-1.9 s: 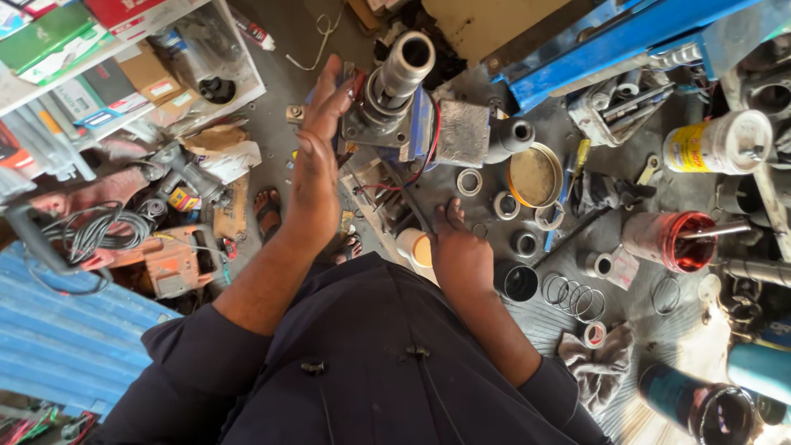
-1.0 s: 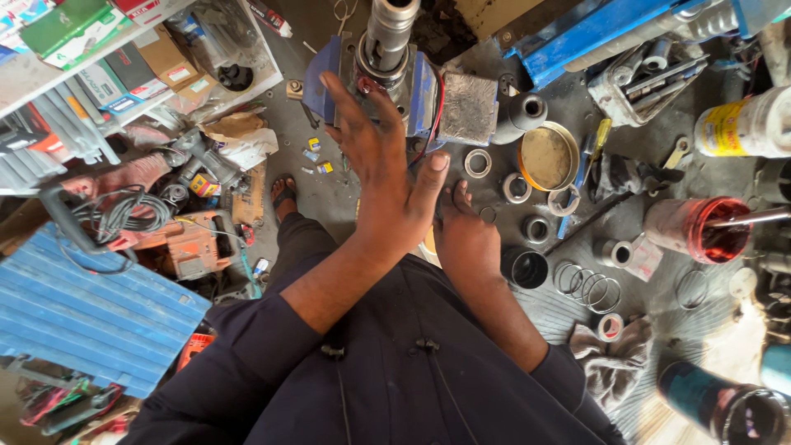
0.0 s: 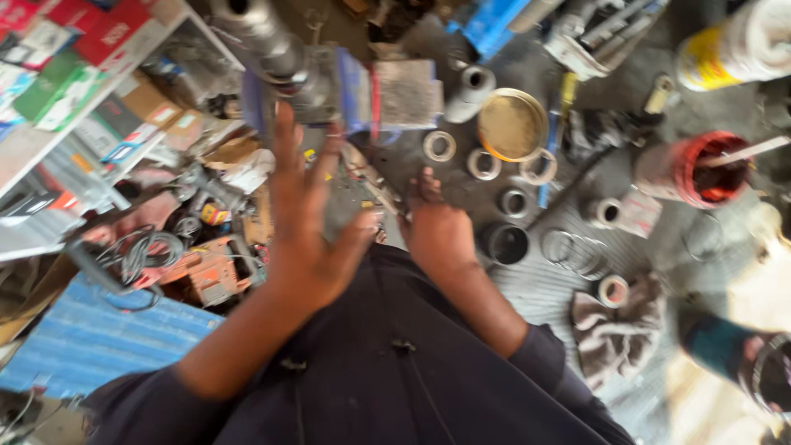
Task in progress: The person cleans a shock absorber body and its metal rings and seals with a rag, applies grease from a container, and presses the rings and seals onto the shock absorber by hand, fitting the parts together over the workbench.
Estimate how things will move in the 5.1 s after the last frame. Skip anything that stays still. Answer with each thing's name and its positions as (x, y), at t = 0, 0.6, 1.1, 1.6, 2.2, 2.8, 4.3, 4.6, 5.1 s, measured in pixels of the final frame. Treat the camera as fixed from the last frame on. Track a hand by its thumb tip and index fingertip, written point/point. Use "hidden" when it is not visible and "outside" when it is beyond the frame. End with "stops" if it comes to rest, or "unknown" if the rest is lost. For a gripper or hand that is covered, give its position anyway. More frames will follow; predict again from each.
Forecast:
left hand: (368, 213)/(328, 134) (269, 217)/(197, 30) outside/(335, 77) outside/(317, 99) outside/(311, 96) (221, 76)/(254, 90) outside/(302, 40) outside/(285, 50) (197, 157)/(272, 98)
right hand: (402, 217)/(417, 176) (396, 208)/(418, 172) (417, 176)/(427, 179) (404, 180)/(426, 189) (399, 185)/(425, 185) (397, 185)/(424, 187) (405, 183)/(426, 197) (403, 182)/(434, 173) (402, 182)/(427, 185)

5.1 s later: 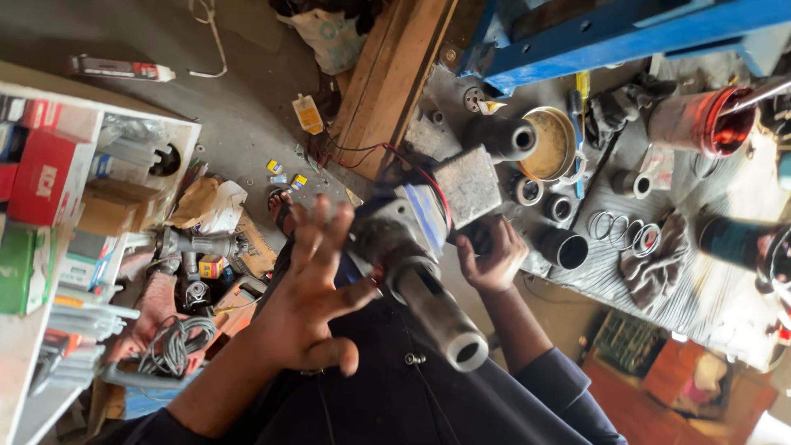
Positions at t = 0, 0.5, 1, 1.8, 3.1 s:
left hand: (350, 373)/(380, 279) (420, 285)/(376, 278) (428, 245)/(393, 244) (443, 336)/(441, 272) (464, 388)/(489, 316)
right hand: (457, 233)/(478, 224) (460, 251)/(469, 233) (460, 260)/(468, 240) (465, 263)/(473, 244) (485, 301)/(483, 285)

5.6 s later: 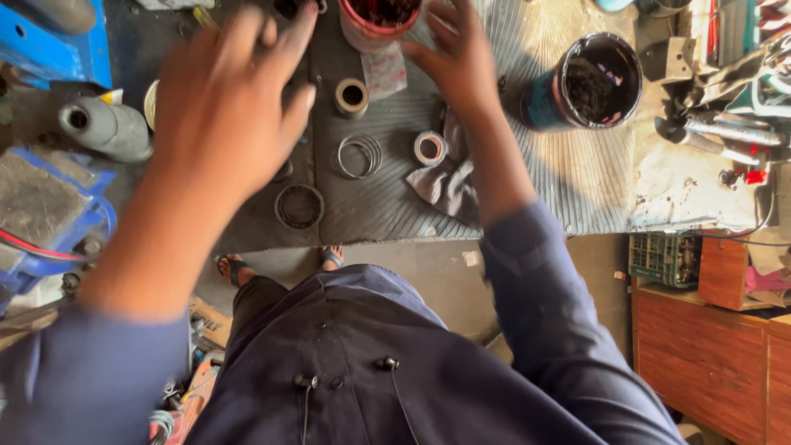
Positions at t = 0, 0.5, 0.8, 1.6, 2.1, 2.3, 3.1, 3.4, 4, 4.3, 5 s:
grey cloth rag: (447, 183) (465, 196) (392, 247) (178, 319) outside outside outside outside outside outside outside
left hand: (310, 102)/(314, 20) (370, 280)/(372, 224) (385, 295)/(417, 270) (162, 378)/(81, 357) outside outside outside outside outside outside outside

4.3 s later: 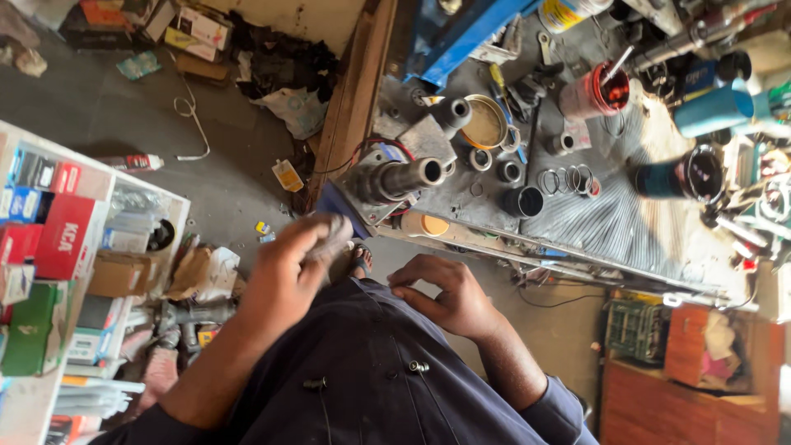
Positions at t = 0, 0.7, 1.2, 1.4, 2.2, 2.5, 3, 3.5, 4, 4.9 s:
grey cloth rag: (331, 245) (342, 155) (363, 166) (364, 170) (357, 192) (366, 198) (378, 204) (374, 201) stops
left hand: (331, 246)/(333, 220) (339, 169)/(340, 155) (351, 186)/(362, 164) (352, 187)/(360, 172) (370, 200)/(368, 195) (377, 202)/(373, 200) (392, 202)/(387, 204) (386, 202)/(386, 194) (375, 210)/(386, 194) (376, 194)/(390, 189)
right hand: (399, 293)/(397, 283) (408, 242)/(412, 226) (418, 241)/(421, 223) (422, 225)/(428, 207) (463, 202)/(457, 187) (482, 194)/(473, 182) (489, 194)/(483, 188) (492, 208)/(483, 202) (493, 211)/(484, 205) (497, 217)/(485, 213)

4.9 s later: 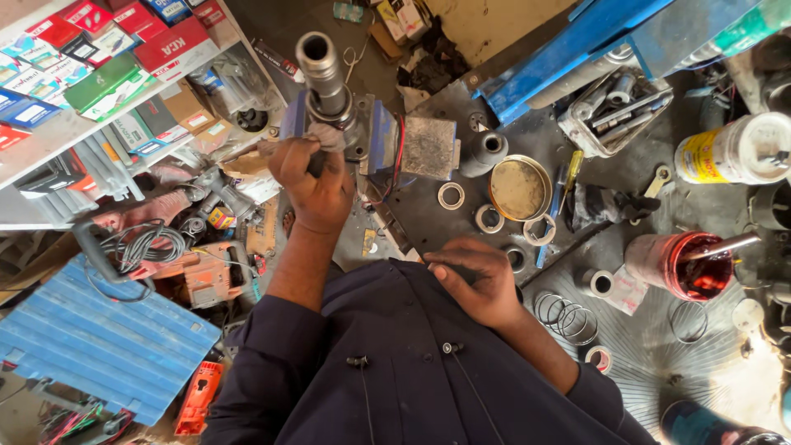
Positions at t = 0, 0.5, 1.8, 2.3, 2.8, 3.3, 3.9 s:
grey cloth rag: (324, 137) (342, 131) (228, 169) (276, 211) (317, 278) (341, 339) (422, 405)
left hand: (333, 140)/(342, 140) (349, 141)/(340, 143) (205, 165)/(240, 163) (262, 213)/(326, 187) (300, 268)/(373, 225) (354, 312)/(385, 305) (417, 358)/(423, 347)
right hand: (437, 270)/(430, 257) (415, 292)/(407, 280) (278, 198)/(295, 185) (230, 234)/(348, 203) (312, 286)/(328, 275) (347, 321)/(346, 301) (423, 373)/(401, 363)

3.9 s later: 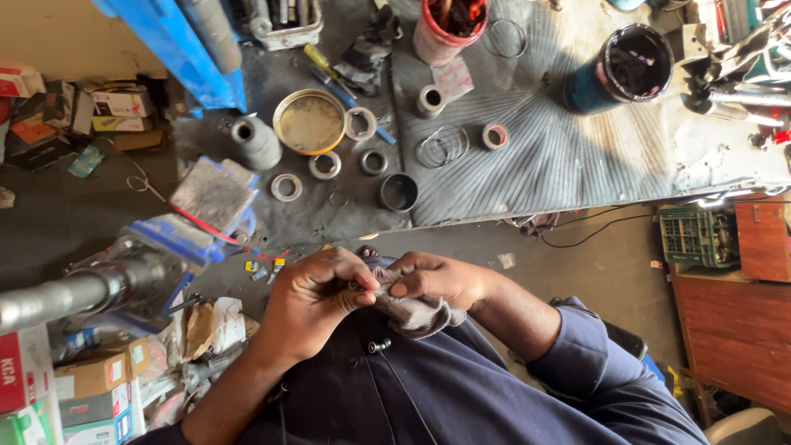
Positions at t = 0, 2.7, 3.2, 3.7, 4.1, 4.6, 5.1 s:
grey cloth rag: (418, 309) hidden hidden (490, 222) (528, 182) (533, 267) hidden
right hand: (399, 292)/(385, 305) (510, 160)/(494, 147) (453, 204)/(434, 199) (558, 183)/(500, 199) (547, 198)/(551, 167) (544, 265)/(517, 275) (538, 356)/(505, 348)

